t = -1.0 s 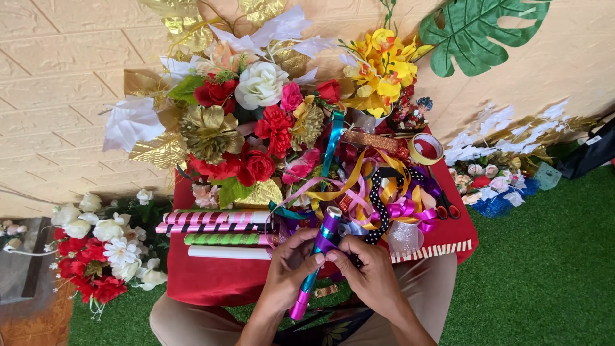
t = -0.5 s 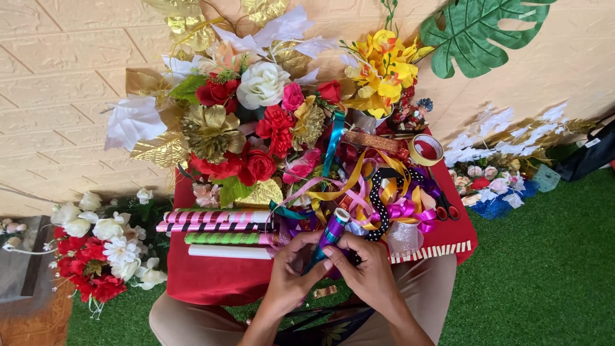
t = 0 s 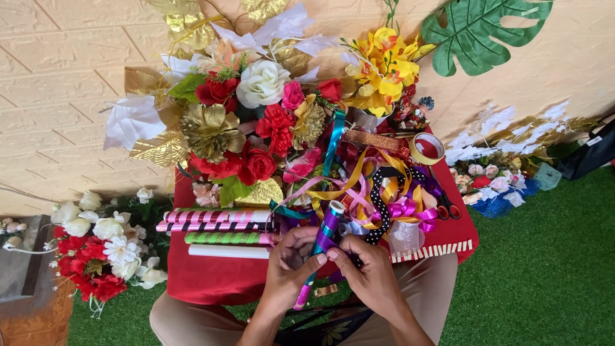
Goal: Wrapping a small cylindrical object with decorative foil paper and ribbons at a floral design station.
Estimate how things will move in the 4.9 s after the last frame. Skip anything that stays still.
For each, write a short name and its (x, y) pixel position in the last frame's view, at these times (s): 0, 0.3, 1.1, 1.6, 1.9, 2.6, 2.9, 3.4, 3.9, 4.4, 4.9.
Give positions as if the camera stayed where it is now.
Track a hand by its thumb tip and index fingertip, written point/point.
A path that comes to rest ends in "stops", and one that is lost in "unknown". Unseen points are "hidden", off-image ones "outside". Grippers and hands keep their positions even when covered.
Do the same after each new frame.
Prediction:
left hand: (326, 257)/(323, 232) (333, 266)/(333, 240) (327, 264)/(324, 245) (331, 262)/(331, 242) (325, 261)/(327, 242) (330, 259)/(326, 240) (328, 258)/(329, 230) (329, 258)/(330, 233) (335, 262)/(334, 235) (330, 262)/(331, 235) (331, 258)/(327, 234)
right hand: (331, 253)/(345, 264) (330, 253)/(337, 261) (333, 252)/(342, 263) (330, 251)/(336, 261) (331, 252)/(341, 263) (334, 251)/(341, 262) (328, 247)/(335, 256) (330, 252)/(337, 261) (326, 253)/(328, 254) (327, 252)/(336, 259) (329, 251)/(331, 259)

